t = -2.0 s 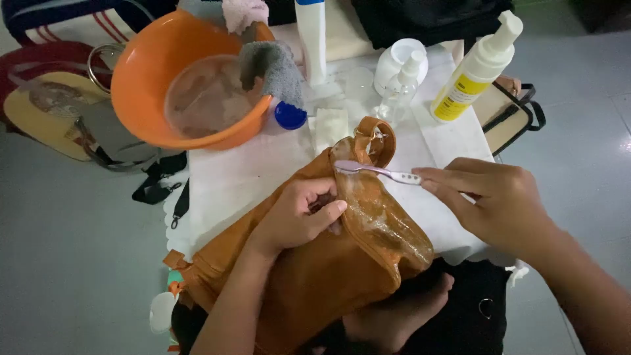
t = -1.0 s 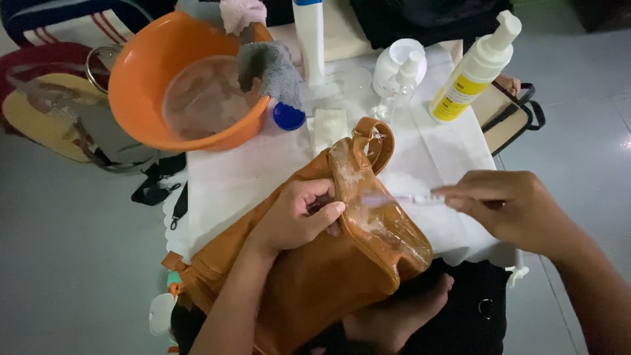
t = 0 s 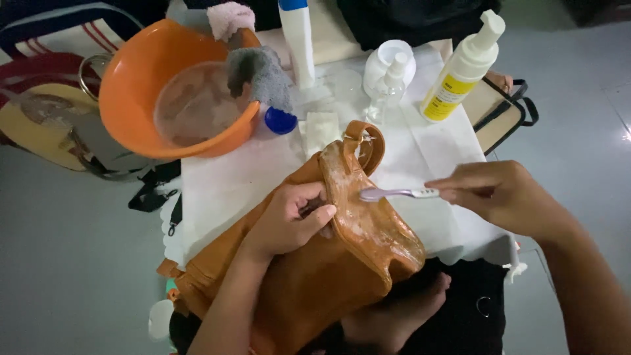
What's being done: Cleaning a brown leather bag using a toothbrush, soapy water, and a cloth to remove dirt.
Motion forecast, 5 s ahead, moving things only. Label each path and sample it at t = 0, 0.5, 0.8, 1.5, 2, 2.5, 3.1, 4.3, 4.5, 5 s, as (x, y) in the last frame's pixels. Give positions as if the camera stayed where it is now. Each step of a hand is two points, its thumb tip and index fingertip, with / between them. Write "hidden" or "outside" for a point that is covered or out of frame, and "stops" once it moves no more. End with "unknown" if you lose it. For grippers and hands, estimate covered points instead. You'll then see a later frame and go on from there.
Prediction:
brown leather bag: (293, 253) (292, 253) (292, 254) (294, 254) (292, 254) (293, 251) (307, 246) (301, 244) stops
purple and white toothbrush: (418, 193) (428, 207) (445, 224) (442, 243) (434, 277) (410, 299) (406, 294) (390, 303) (395, 296) (402, 301)
left hand: (331, 213)/(328, 219) (330, 212)/(326, 218) (330, 213)/(329, 220) (331, 213)/(326, 220) (332, 212)/(326, 220) (332, 208)/(326, 215) (405, 289)/(383, 283) (363, 278)/(365, 255) (363, 277)/(359, 269) (361, 276)/(358, 271)
right hand: (446, 200)/(429, 187) (457, 215)/(439, 199) (472, 230)/(455, 217) (472, 257)/(452, 238) (453, 294)/(436, 276) (424, 329)/(409, 303) (417, 328)/(409, 304) (400, 328)/(399, 310) (405, 327)/(407, 308) (413, 327)/(409, 314)

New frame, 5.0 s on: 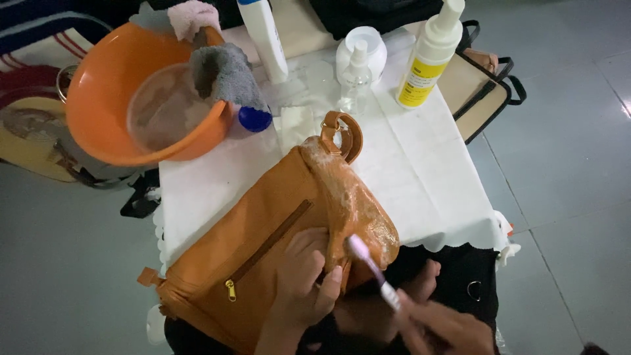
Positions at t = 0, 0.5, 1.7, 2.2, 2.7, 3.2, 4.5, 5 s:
purple and white toothbrush: (388, 292) (390, 292) (380, 283) (355, 298) (387, 278) (416, 267) hidden (405, 183)
folded white tissue: (296, 124) (296, 124) (296, 124) (296, 124) (296, 124) (296, 124) hidden (401, 187)
left hand: (340, 270)/(337, 265) (341, 268)/(338, 262) (331, 264)/(336, 238) (334, 270)/(341, 273) (338, 264)/(341, 246) stops
right hand: (400, 317)/(396, 304) (404, 321)/(403, 307) (391, 313)/(390, 299) (367, 327)/(365, 314) (396, 304)/(395, 290) (421, 290)/(425, 286) (310, 123)/(310, 119) (417, 177)/(401, 136)

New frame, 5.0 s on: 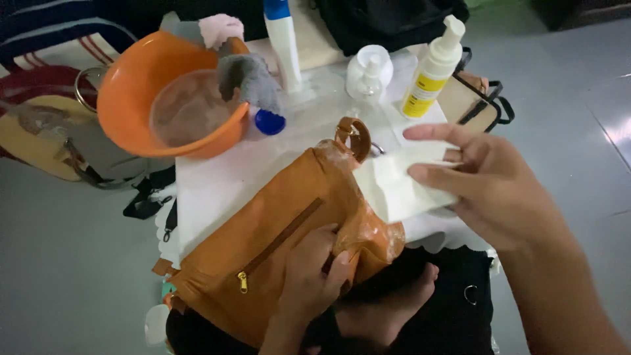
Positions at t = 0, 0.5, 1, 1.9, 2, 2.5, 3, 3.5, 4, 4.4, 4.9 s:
folded white tissue: (406, 181) (433, 204) (437, 208) (367, 267) (362, 267) (374, 251) (427, 245) (414, 258) (381, 249) (441, 250) (432, 262)
left hand: (346, 258)/(345, 240) (346, 254)/(347, 241) (345, 256)/(347, 246) (343, 263)/(349, 246) (348, 263)/(347, 258) (350, 265)/(350, 260) (345, 260)/(346, 256) (345, 259)/(346, 252) (347, 262)/(350, 253) (344, 261)/(347, 247) (344, 258)/(348, 248)
right hand: (422, 171)/(407, 137) (449, 183)/(438, 194) (435, 206)/(436, 193) (371, 267)/(367, 258) (367, 262)/(362, 254) (383, 245)/(379, 242) (428, 258)/(432, 246) (410, 263)/(422, 246) (374, 245)/(384, 248) (441, 244)/(450, 252) (424, 262)/(432, 236)

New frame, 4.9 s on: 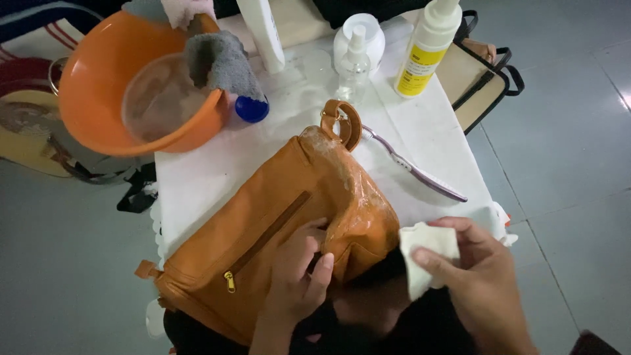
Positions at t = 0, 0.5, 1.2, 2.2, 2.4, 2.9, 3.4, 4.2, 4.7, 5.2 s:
folded white tissue: (429, 255) (401, 254) (444, 243) (391, 210) (424, 200) (351, 256) (325, 240) (390, 174) (365, 228) (400, 176)
left hand: (330, 258)/(336, 246) (330, 260)/(332, 254) (324, 258)/(333, 237) (334, 257)/(336, 250) (332, 259)/(335, 253) (331, 256)/(332, 250) (320, 257)/(327, 243) (319, 265)/(327, 238) (320, 265)/(330, 237) (313, 265)/(329, 240)
right hand: (420, 257)/(429, 227) (401, 249)/(402, 244) (438, 239)/(457, 226) (395, 197)/(397, 205) (437, 209)/(426, 185) (362, 247)/(349, 239) (330, 227)/(330, 226) (410, 175)/(401, 171) (368, 215)/(372, 209) (395, 161)/(409, 159)

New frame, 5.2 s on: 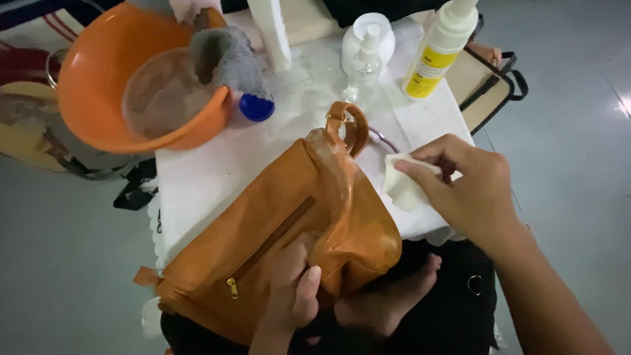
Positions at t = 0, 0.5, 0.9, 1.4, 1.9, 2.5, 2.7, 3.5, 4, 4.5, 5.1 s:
folded white tissue: (408, 180) (439, 138) (431, 148) (353, 120) (349, 174) (366, 193) (374, 210) (378, 256) (422, 247) (426, 234) (428, 176)
left hand: (318, 270)/(335, 245) (319, 271)/(330, 239) (326, 273)/(336, 255) (340, 275)/(340, 261) (346, 273)/(344, 256) (349, 270)/(345, 258) (350, 272)/(346, 260) (348, 272)/(345, 261) (349, 269)/(342, 260) (350, 269)/(344, 265) (338, 273)/(338, 257)
right hand: (404, 165)/(418, 164) (457, 141)/(462, 130) (447, 138)/(454, 141) (365, 123)/(344, 109) (377, 190)/(341, 169) (411, 204)/(372, 197) (420, 216)/(369, 207) (401, 267)/(374, 251) (438, 236)/(411, 231) (428, 239)/(412, 199) (427, 169)/(424, 159)

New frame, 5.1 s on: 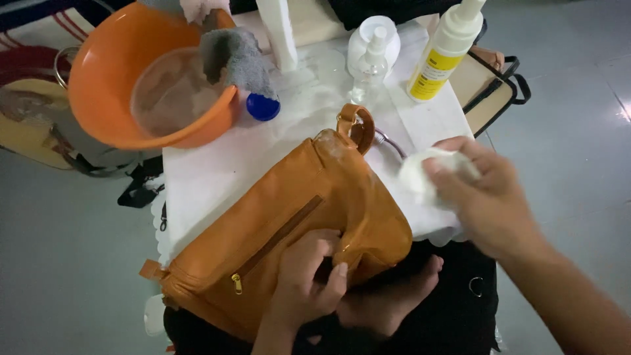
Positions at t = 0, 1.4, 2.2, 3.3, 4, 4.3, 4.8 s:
folded white tissue: (432, 176) (365, 199) (435, 145) (329, 154) (310, 101) (329, 157) (303, 119)
left hand: (343, 270)/(344, 255) (323, 270)/(338, 242) (331, 273)/(344, 251) (345, 276)/(348, 257) (345, 279)/(348, 258) (345, 277)/(345, 268) (343, 278)/(346, 260)
right hand: (431, 168)/(428, 159) (369, 199)/(363, 189) (449, 138)/(443, 120) (334, 138)/(330, 133) (312, 103)/(303, 89) (337, 148)/(329, 138) (341, 123)/(319, 126)

